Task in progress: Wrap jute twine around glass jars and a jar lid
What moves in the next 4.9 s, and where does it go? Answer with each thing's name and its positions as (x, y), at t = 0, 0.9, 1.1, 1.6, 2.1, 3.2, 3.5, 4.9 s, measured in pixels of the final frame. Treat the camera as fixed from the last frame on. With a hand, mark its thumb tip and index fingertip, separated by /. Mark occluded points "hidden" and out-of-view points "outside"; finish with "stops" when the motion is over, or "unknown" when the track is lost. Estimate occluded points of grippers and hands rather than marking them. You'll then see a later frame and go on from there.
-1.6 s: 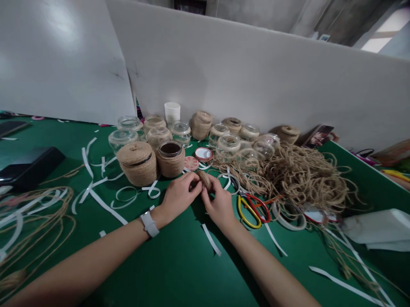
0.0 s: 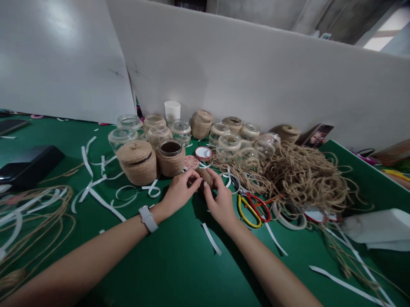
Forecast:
right hand: (206, 184)/(206, 169) (205, 185)/(203, 169) (205, 185)/(202, 169) (205, 185)/(203, 169) (205, 187)/(201, 170) (200, 190)/(197, 171) (202, 188)/(196, 172) (202, 186)/(202, 170)

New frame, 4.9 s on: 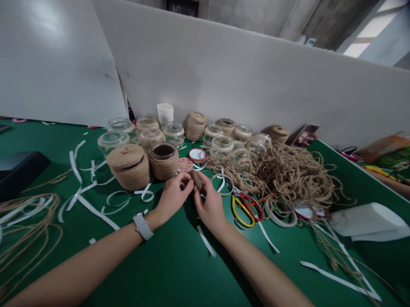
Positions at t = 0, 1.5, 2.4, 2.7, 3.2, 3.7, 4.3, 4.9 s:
twine-covered jar lid: (197, 180) (198, 179) (198, 178) (199, 179) (201, 179) (208, 179) (202, 186) (198, 186)
right hand: (196, 189)/(196, 173) (201, 186)/(203, 171) (199, 187)/(201, 172) (202, 184)/(204, 171) (207, 180)/(210, 170) (216, 176)/(218, 169) (201, 182)/(207, 171) (196, 188)/(201, 171)

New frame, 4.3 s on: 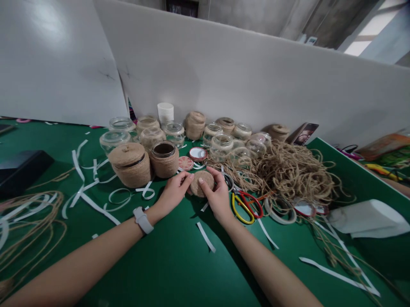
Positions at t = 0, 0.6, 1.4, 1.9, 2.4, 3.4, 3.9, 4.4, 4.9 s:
twine-covered jar lid: (202, 183) (198, 184) (197, 184) (196, 183) (195, 178) (189, 191) (185, 187) (188, 186) (189, 183)
small jute twine knot: hidden hidden hidden hidden hidden hidden hidden (263, 161) (199, 177)
left hand: (194, 175)/(194, 183) (192, 175)/(192, 182) (192, 175)/(191, 182) (193, 173)/(191, 180) (190, 169)/(190, 177) (189, 178)/(187, 184) (182, 173)/(183, 179) (187, 175)/(183, 182) (189, 176)/(188, 173)
right hand: (200, 179)/(206, 169) (196, 185)/(200, 168) (197, 183)/(200, 169) (194, 189)/(202, 167) (199, 183)/(199, 177) (234, 168)/(238, 156) (251, 171)/(253, 173) (258, 163)/(260, 160) (204, 179)/(202, 172)

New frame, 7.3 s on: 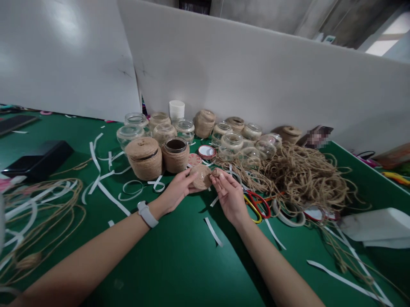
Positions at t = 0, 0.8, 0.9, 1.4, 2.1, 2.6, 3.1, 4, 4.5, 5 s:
twine-covered jar lid: (201, 177) (201, 178) (201, 178) (202, 180) (202, 181) (202, 180) (204, 182) (203, 185) (202, 179) (176, 141)
small jute twine knot: (215, 174) (218, 172) (217, 173) (208, 178) (207, 180) hidden hidden (204, 182) (203, 177) (176, 138)
left hand: (200, 172)/(204, 169) (199, 172)/(204, 168) (200, 171)/(206, 169) (202, 172)/(208, 171) (208, 183)/(209, 177) (204, 175)/(205, 172) (211, 183)/(210, 179) (202, 174)/(208, 177) (192, 168)/(200, 168) (195, 171)/(202, 172)
right hand: (219, 174)/(218, 171) (220, 172)/(219, 172) (220, 172)/(218, 173) (209, 182)/(208, 172) (206, 181)/(201, 181) (216, 174)/(210, 167) (206, 178)/(203, 177) (205, 175)/(205, 178) (193, 188)/(213, 160) (166, 147)/(180, 119)

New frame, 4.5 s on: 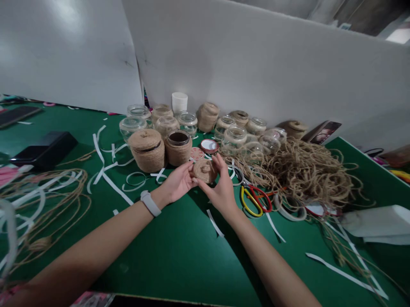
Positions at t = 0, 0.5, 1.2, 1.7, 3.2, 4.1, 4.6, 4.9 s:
twine-covered jar lid: (204, 171) (178, 132) (177, 137) (143, 152) (88, 158) stops
small twine-wrapped jar: (179, 148) (179, 148) (177, 149) (146, 167) (98, 170) stops
large twine-wrapped jar with lid: (147, 151) (147, 151) (146, 147) (108, 159) (122, 141) stops
glass jar partly wrapped in twine: (167, 126) (167, 126) (167, 126) (167, 126) (167, 126) (175, 130) (192, 172) (195, 173)
small jute twine knot: (205, 169) (179, 129) (177, 132) (143, 148) (84, 150) stops
left hand: (194, 161)/(202, 162) (196, 164)/(204, 165) (167, 157)/(142, 129) (116, 151)/(100, 137) (104, 108)/(126, 120) (189, 124)/(189, 106) (199, 179)/(192, 153) (201, 185)/(194, 155)
right hand: (195, 180)/(215, 153) (168, 139)/(182, 110) (169, 162)/(189, 131) (136, 182)/(155, 141) (85, 191)/(126, 140) (166, 141)/(179, 122) (187, 188)/(203, 154) (217, 177)/(218, 159)

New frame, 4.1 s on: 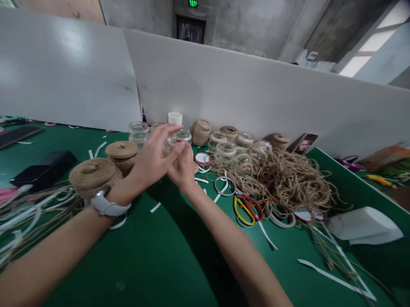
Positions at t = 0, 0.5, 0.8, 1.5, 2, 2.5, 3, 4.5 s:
glass jar partly wrapped in twine: (173, 148) (189, 185) (191, 185) stops
thin white tape roll: (221, 184) (221, 184) (221, 184) (221, 183) (234, 173) (215, 184) (214, 185) (218, 183)
left hand: (185, 144)/(184, 128) (195, 192)/(188, 167) (197, 197)/(190, 169) (199, 204)/(186, 167) (199, 198)/(189, 168) (194, 199)/(201, 181) (194, 207)/(203, 195) (183, 184)/(181, 188)
right hand: (164, 158)/(176, 140) (184, 200)/(198, 168) (211, 189)/(212, 172) (217, 186)/(220, 188) (241, 179)/(238, 175) (210, 195)/(203, 186) (209, 197)/(206, 183) (205, 195)/(201, 190)

